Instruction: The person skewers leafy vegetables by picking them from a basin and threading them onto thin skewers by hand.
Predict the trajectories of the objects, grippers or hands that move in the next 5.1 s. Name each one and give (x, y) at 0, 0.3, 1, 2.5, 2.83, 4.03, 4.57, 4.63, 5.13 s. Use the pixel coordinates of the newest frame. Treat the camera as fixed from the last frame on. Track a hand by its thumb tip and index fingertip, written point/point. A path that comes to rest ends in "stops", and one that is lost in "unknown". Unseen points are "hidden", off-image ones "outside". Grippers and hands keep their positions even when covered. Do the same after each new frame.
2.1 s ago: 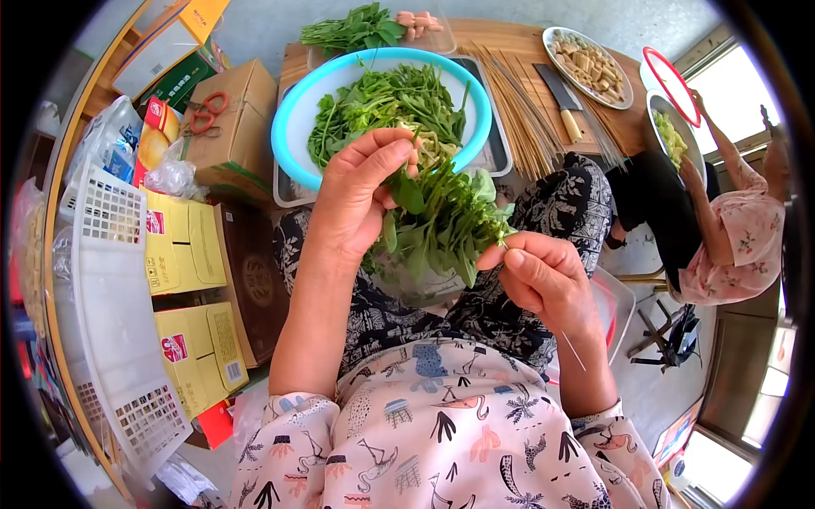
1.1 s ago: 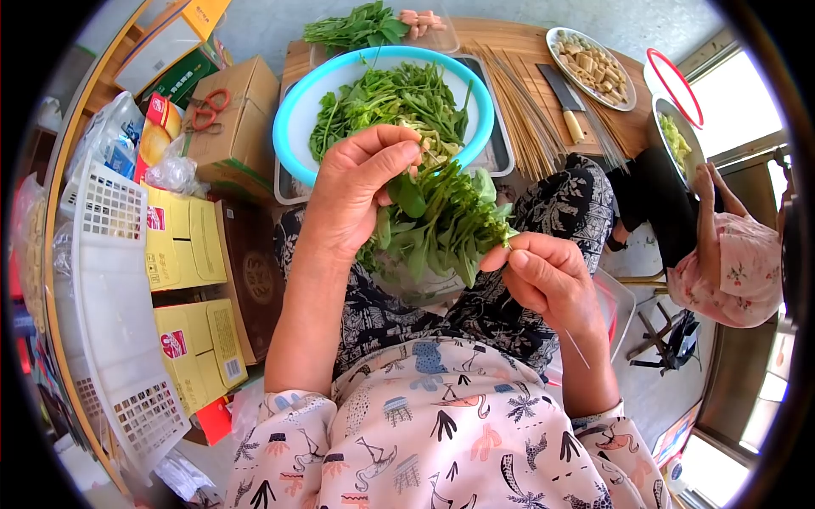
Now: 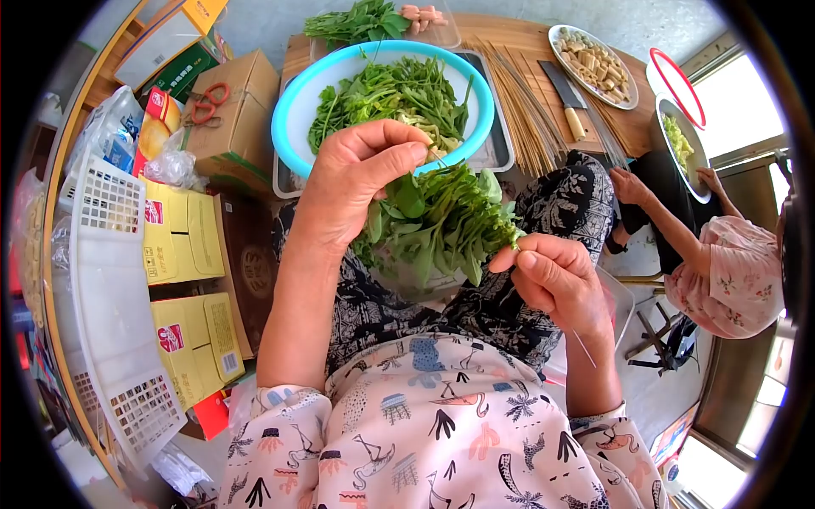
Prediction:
skewer full of leafy greens: (448, 216) (448, 218) (449, 216) (487, 152) (465, 77) outside outside outside outside
left hand: (417, 149)/(423, 143) (429, 159)/(434, 151) (422, 147)/(426, 139) (511, 92)/(516, 84) outside (674, 82)/(660, 78) (346, 81)/(389, 91) (334, 56)/(374, 62) (495, 54)/(485, 52)
right hand: (523, 251)/(497, 266) (523, 248)/(494, 264) (527, 246)/(499, 260) (614, 179)/(586, 200) (643, 96)/(602, 114) unknown

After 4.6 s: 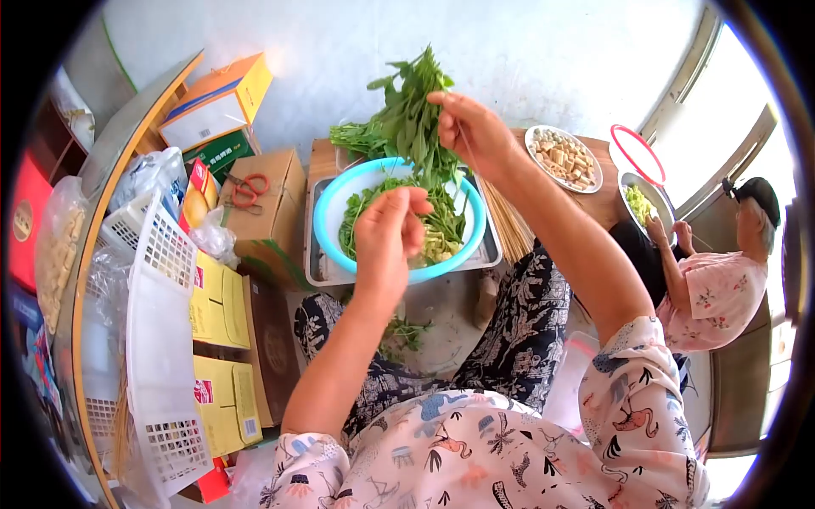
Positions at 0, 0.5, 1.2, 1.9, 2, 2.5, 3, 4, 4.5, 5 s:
skewer full of leafy greens: (413, 108) (463, 112) (458, 117) (378, 134) stops
left hand: (408, 192)/(427, 197) (492, 188)/(485, 185) (449, 130)/(451, 129) (335, 162)/(336, 162) (328, 167)/(330, 168) (340, 167)/(333, 162) (358, 234)/(358, 224) stops
right hand: (447, 98)/(431, 99) (484, 126)/(473, 123) (523, 186)/(513, 179) (515, 186)/(505, 183) (515, 187)/(505, 184) (518, 188)/(508, 186) (569, 234)/(561, 232) (542, 250)/(541, 249) (543, 243)/(544, 246) (544, 239)/(543, 241)

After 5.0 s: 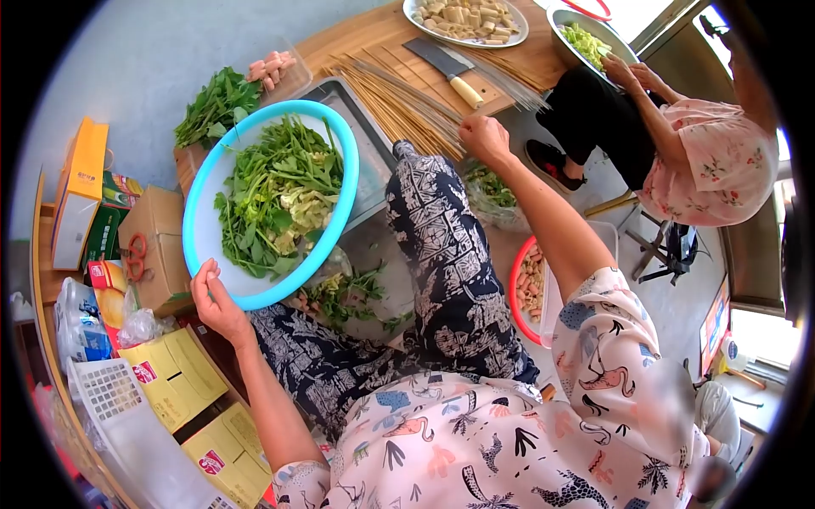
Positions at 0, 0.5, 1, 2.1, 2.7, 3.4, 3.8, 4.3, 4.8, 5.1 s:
thin metal skewer: (414, 97) (414, 102) (436, 133) (354, 244) (342, 219) (348, 212) (357, 212) (369, 216) (384, 220) (386, 220)
left hand: (209, 274)/(210, 261) (207, 276)/(208, 265) (205, 275)/(206, 263) (208, 248)/(222, 241) (229, 216)/(228, 221) (252, 194)/(236, 164) (251, 198)/(244, 196) (253, 212)/(238, 194) (243, 214)/(244, 209) (259, 221)/(259, 214)
right hand: (463, 128)/(464, 130) (461, 132)/(464, 133) (453, 106)/(463, 119) (322, 161)/(303, 173) (320, 164)/(305, 176) (328, 160)/(314, 173) (334, 154)/(319, 167) unknown

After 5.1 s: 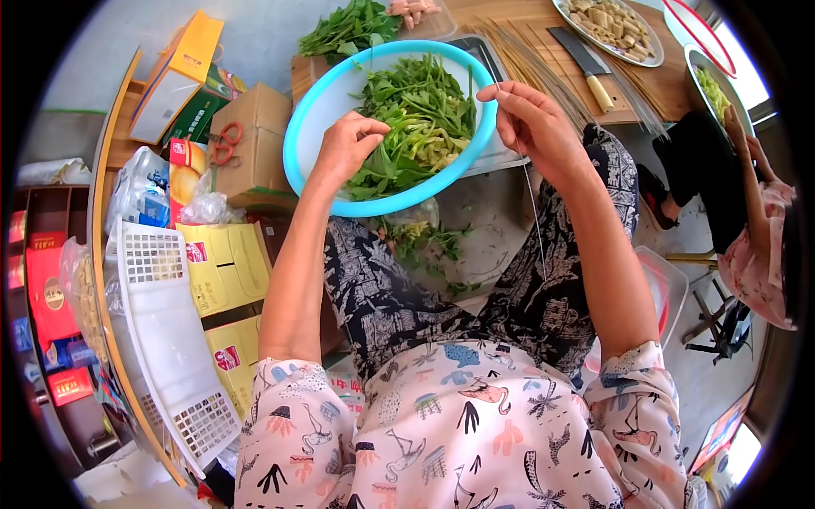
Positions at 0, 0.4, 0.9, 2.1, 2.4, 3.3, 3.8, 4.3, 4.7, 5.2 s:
thin metal skewer: (526, 173) (524, 175) (517, 178) (472, 200) (469, 200) (469, 200) (478, 199) (494, 192) (484, 198) (499, 179)
leafy green sprig: (377, 145) (359, 135) (331, 144) (376, 181) (375, 182) (374, 181) (385, 178) (402, 165) (382, 167) (388, 170)
left hand: (384, 137)/(385, 130) (354, 118)/(360, 112) (313, 105)/(313, 94) (354, 133)/(349, 129) (353, 132)/(349, 130) (355, 130)/(351, 129) (370, 132)/(365, 128) (382, 127)/(378, 121) (358, 125)/(356, 120) (372, 125)/(370, 120)
right hand: (502, 91)/(481, 98) (500, 95)/(480, 100) (484, 98)/(463, 107) (409, 152)/(387, 156) (403, 151)/(380, 153) (405, 154)/(382, 156) (413, 149)/(391, 153) (420, 134)/(404, 143) (419, 149)/(395, 148) (435, 119)/(421, 131)

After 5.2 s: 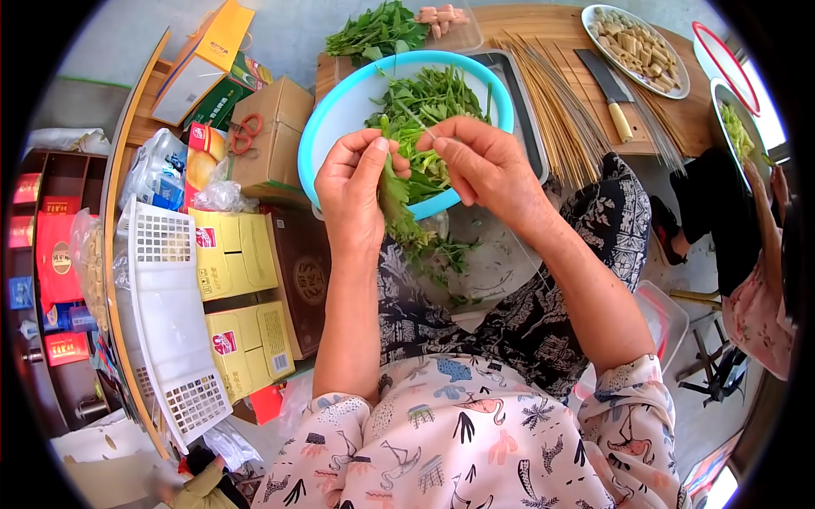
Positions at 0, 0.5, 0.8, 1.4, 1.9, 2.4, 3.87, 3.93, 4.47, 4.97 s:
thin metal skewer: (499, 207) (485, 227) (486, 226) (489, 227) (500, 218) (570, 164) (518, 206) (510, 208) stops
leafy green sprig: (393, 186) (392, 186) (394, 187) (396, 190) (423, 182) (527, 100) (462, 153) (455, 158) stops
leafy green sprig: hidden hidden hidden hidden hidden hidden (402, 132) (408, 134) (411, 142) (415, 143)
left hand: (381, 140)/(380, 135) (378, 140)/(375, 136) (377, 142)/(375, 137) (383, 145)/(381, 139) (405, 147)/(407, 140) (394, 126)/(394, 122) (392, 95)/(395, 91) (400, 98)/(402, 93) (411, 106)/(413, 99) (413, 105)/(414, 99)
right hand: (442, 142)/(428, 152) (428, 172)/(402, 160) (429, 171)/(404, 159) (431, 172)/(406, 169) (438, 148)/(431, 163) (553, 83)/(530, 83) (467, 134)/(454, 146) (461, 140)/(449, 152) stops

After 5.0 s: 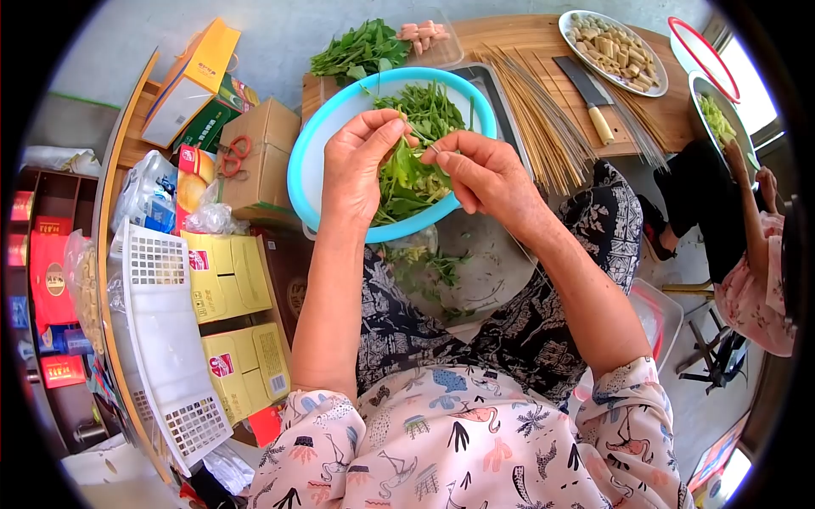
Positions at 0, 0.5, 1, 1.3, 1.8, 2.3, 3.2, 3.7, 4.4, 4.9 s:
thin metal skewer: (494, 216) (493, 218) (492, 217) (492, 217) (493, 217) (495, 216) (522, 206) (506, 214) (491, 221) hidden
leafy green sprig: (438, 176) (437, 176) (436, 177) (436, 177) (438, 176) (441, 175) (473, 144) (454, 164) (440, 181) hidden
leafy green sprig: (402, 159) (403, 160) (406, 161) (405, 163) (408, 162) (420, 165) (461, 144) (446, 163) (432, 182) hidden
leafy green sprig: hidden hidden hidden hidden hidden hidden (413, 165) (384, 148) (412, 163) (410, 164)
left hand: (399, 123)/(399, 117) (398, 124)/(397, 119) (400, 127)/(399, 121) (401, 129)/(399, 123) (401, 128)/(397, 122) (418, 138)/(415, 129) (408, 164)/(408, 162) (356, 118)/(361, 111) (394, 122)/(400, 117) (394, 127)/(399, 120)

